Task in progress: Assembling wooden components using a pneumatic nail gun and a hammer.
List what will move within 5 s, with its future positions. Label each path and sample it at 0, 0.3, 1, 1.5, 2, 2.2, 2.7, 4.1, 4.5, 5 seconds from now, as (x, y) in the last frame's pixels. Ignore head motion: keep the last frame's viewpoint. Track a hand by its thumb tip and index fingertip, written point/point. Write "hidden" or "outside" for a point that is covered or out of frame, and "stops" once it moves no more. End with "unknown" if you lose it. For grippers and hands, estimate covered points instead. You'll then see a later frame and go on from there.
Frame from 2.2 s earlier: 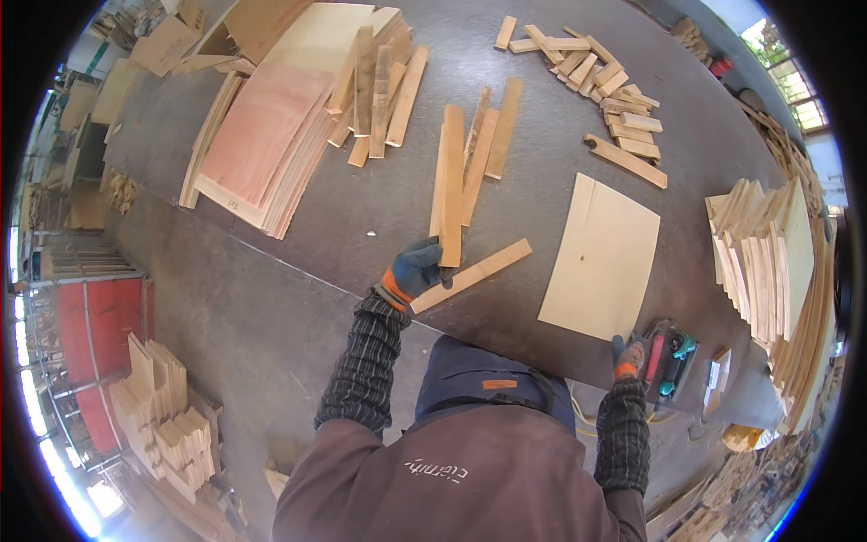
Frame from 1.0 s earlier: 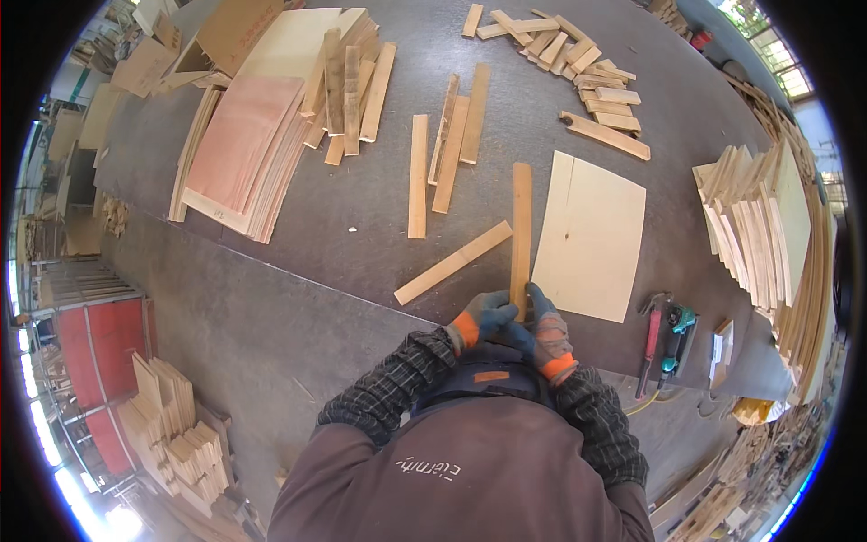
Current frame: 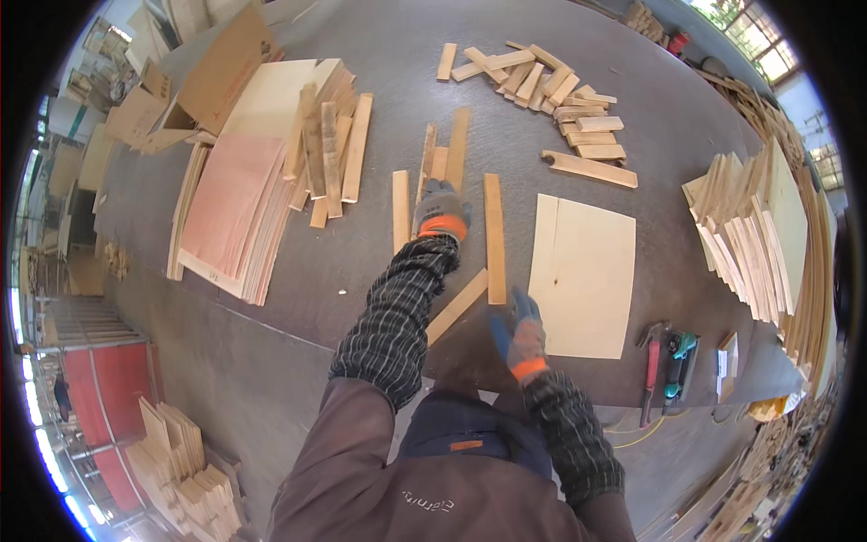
brown wooden strip: (457, 152) (449, 143) (569, 307) (574, 380) (575, 370) (577, 371) (581, 367) hidden hidden hidden
left hand: (470, 204)/(448, 188) (471, 197)/(460, 188) (541, 356)/(541, 339) (561, 395)/(555, 388) (509, 370)/(490, 345) (509, 366)/(498, 338) (520, 361)/(509, 331) (530, 335)/(531, 325) (526, 334)/(528, 323) (534, 340)/(534, 324)
right hand: (505, 318)/(523, 290) (542, 389)/(555, 370) (579, 382)/(589, 347) (592, 399)/(597, 376) (609, 376)/(625, 353) (605, 370)/(620, 347) (604, 362)/(621, 339) (624, 356)/(623, 348) stops

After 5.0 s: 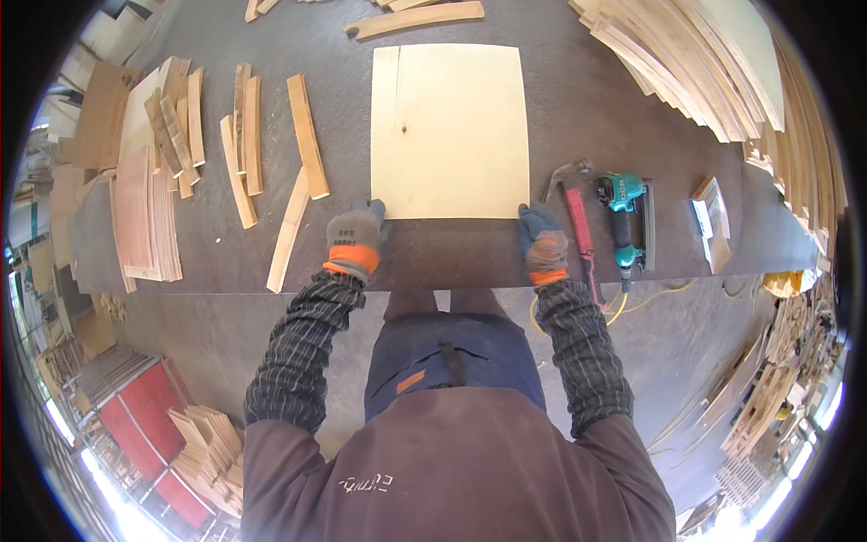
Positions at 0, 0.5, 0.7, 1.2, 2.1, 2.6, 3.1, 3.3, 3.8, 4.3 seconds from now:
teal pneumatic nail gun: (625, 215) (625, 215) (623, 208) (631, 242) (572, 243) (552, 253) (431, 233) (429, 233) (488, 237) (542, 245)
left hand: (387, 224)/(381, 207) (456, 218)/(465, 203) (457, 217)/(465, 204) (459, 217)/(466, 203) (459, 217)/(467, 202) (432, 227)/(430, 199) (392, 220)/(391, 197) (395, 220)/(393, 197) (390, 223)/(388, 197) (385, 222)/(384, 197)
right hand: (524, 219)/(524, 210) (573, 222)/(578, 199) (617, 228)/(635, 201) (617, 247)/(616, 240) (564, 255)/(560, 246) (543, 269)/(539, 258) (426, 247)/(431, 243) (423, 246)/(428, 242) (480, 248)/(482, 244) (537, 255)/(537, 249)

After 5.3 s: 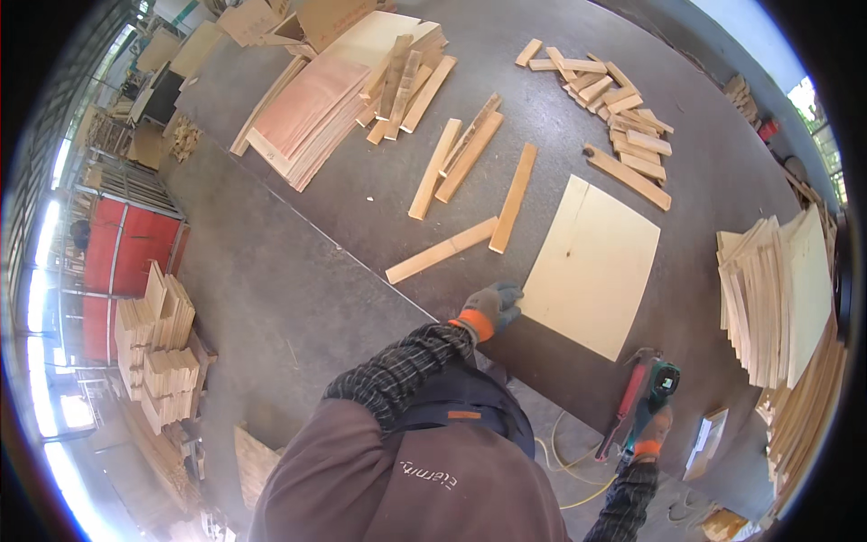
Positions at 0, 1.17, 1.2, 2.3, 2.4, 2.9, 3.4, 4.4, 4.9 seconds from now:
pale plywood panel: (593, 266) (593, 266) (593, 266) (593, 266) (593, 266) (601, 266) (610, 260) (600, 266) (598, 267)
teal pneumatic nail gun: (653, 397) (661, 362) (664, 371) (661, 352) stops
pale wooden strip with bark edge: (469, 134) (463, 170) (473, 176) (541, 245) (535, 240) (547, 239) (574, 243) (568, 237) (567, 235)
left hand: (513, 307)/(516, 289) (412, 180)/(421, 181) (416, 182)/(425, 184) (536, 291)/(535, 275) (528, 278)/(523, 261) (549, 278)/(544, 257) (572, 260)/(583, 271) (564, 259)/(574, 277) (562, 259)/(571, 277)
right hand: (648, 398)/(651, 396) (660, 375)/(662, 376) (662, 378)/(663, 379) (534, 334)/(557, 314) (538, 335)/(572, 305) (547, 326)/(571, 295) (551, 329)/(587, 301) (545, 331)/(575, 301) (547, 331)/(574, 301)

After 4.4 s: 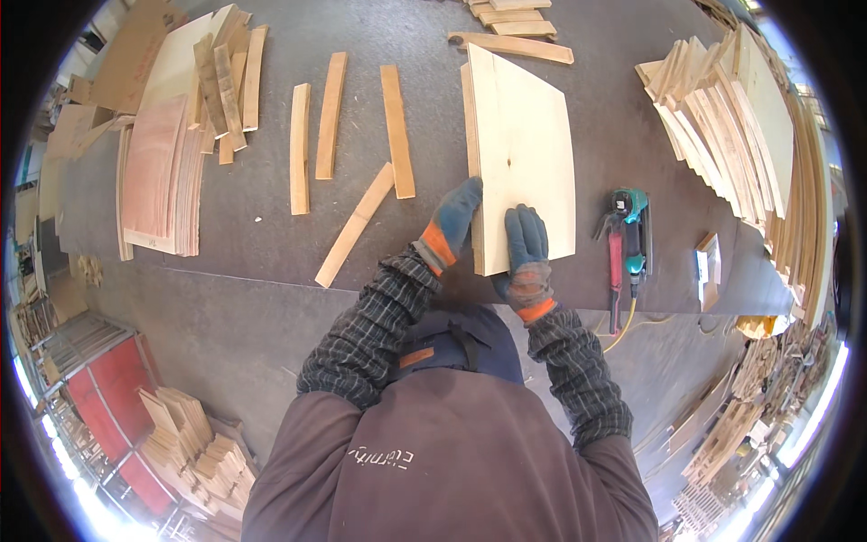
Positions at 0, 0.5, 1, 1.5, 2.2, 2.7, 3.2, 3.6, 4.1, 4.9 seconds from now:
pale plywood panel: (523, 160) (521, 162) (521, 166) (503, 164) (507, 165) (511, 165) (512, 165) (508, 167) (511, 168) (518, 169)
teal pneumatic nail gun: (633, 229) (633, 229) (633, 229) (633, 229) (643, 219) (508, 256) (518, 243) (529, 189) (483, 132) (451, 124)
pale wooden strip with bark edge: (471, 152) (469, 151) (468, 153) (441, 155) (446, 171) (451, 172) (451, 171) (443, 173) (445, 158) hidden
left hand: (479, 177)/(499, 185) (477, 178)/(497, 187) (473, 186)/(490, 193) (472, 188)/(477, 194) (467, 190)/(473, 199) (467, 191)/(474, 200) (466, 193)/(481, 201) (450, 190)/(468, 196) (461, 186)/(447, 176) (458, 183)/(448, 170)
right hand: (498, 255)/(514, 214) (500, 255)/(513, 214) (504, 257)/(510, 215) (561, 253)/(585, 222) (637, 226)/(638, 222) (524, 280)/(507, 270) (533, 268)/(517, 260) (546, 212)/(540, 213) (508, 155)/(498, 156) (477, 145)/(473, 148)

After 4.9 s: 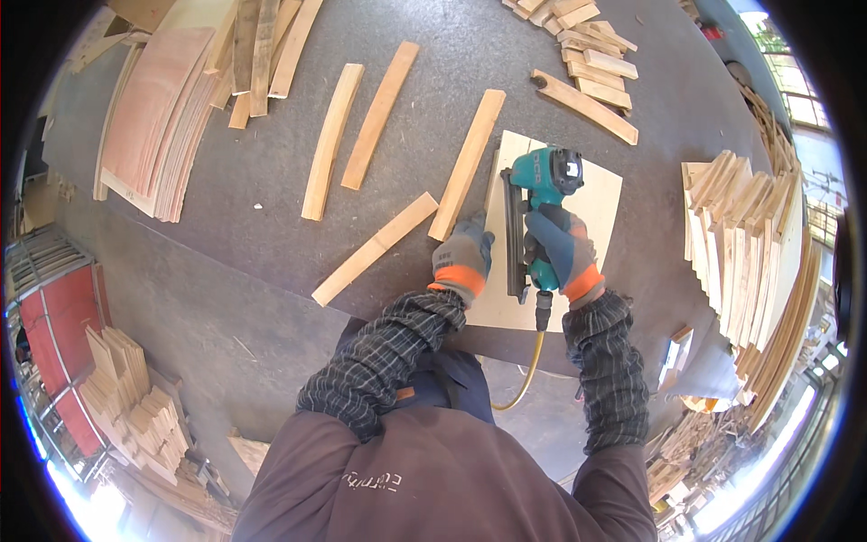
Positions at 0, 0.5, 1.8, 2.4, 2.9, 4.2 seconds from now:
teal pneumatic nail gun: (540, 209) (533, 268) (509, 337) (607, 317) (641, 279) (646, 281)
dark mottled wooden strip: (263, 53) (263, 53) (263, 53) (263, 53) (263, 53) (274, 68)
left hand: (490, 234)/(483, 214) (468, 326)/(457, 298) (466, 323)/(455, 303) (457, 227)/(444, 205) (457, 200)/(436, 179) (298, 142)/(292, 120)
right hand: (537, 217)/(527, 214) (529, 273)/(519, 267) (505, 343)/(500, 339) (591, 328)/(594, 323) (634, 287)/(646, 291) (625, 299)/(632, 304)

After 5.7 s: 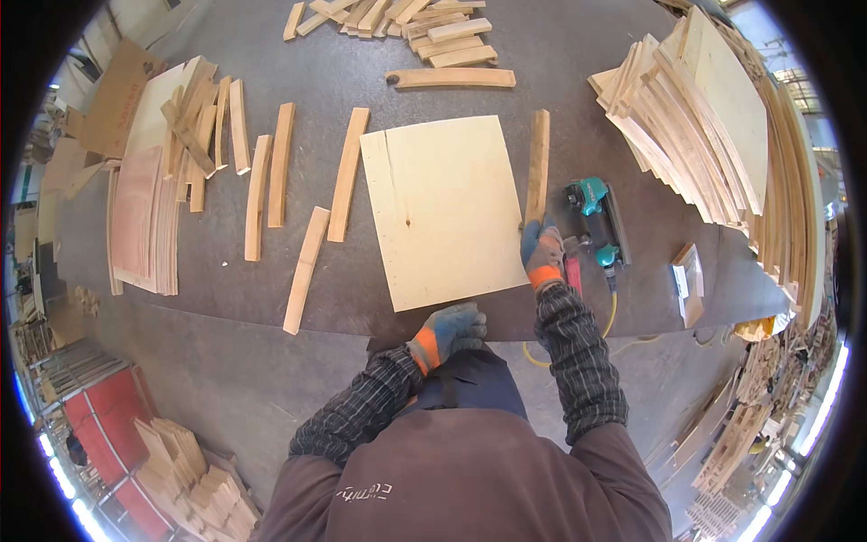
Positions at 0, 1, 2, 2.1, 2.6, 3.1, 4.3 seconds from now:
pale plywood panel: (444, 210) (416, 215) (418, 212) (419, 214) (423, 214) (424, 220) (412, 223)
dark mottled wooden strip: (538, 169) (524, 233) (531, 219) (529, 222) (523, 224) (522, 220) hidden
left hand: (473, 308)/(480, 312) (446, 303)/(458, 287) (453, 309)/(465, 292) (455, 308)/(467, 291) (459, 307)/(475, 292) (462, 309)/(473, 294) (461, 306)/(463, 295)
right hand: (535, 224)/(540, 223) (504, 272)/(489, 263) (503, 276)/(480, 256) (501, 277)/(479, 257) (499, 277)/(474, 265) (498, 280)/(475, 273) (495, 281)/(474, 278)

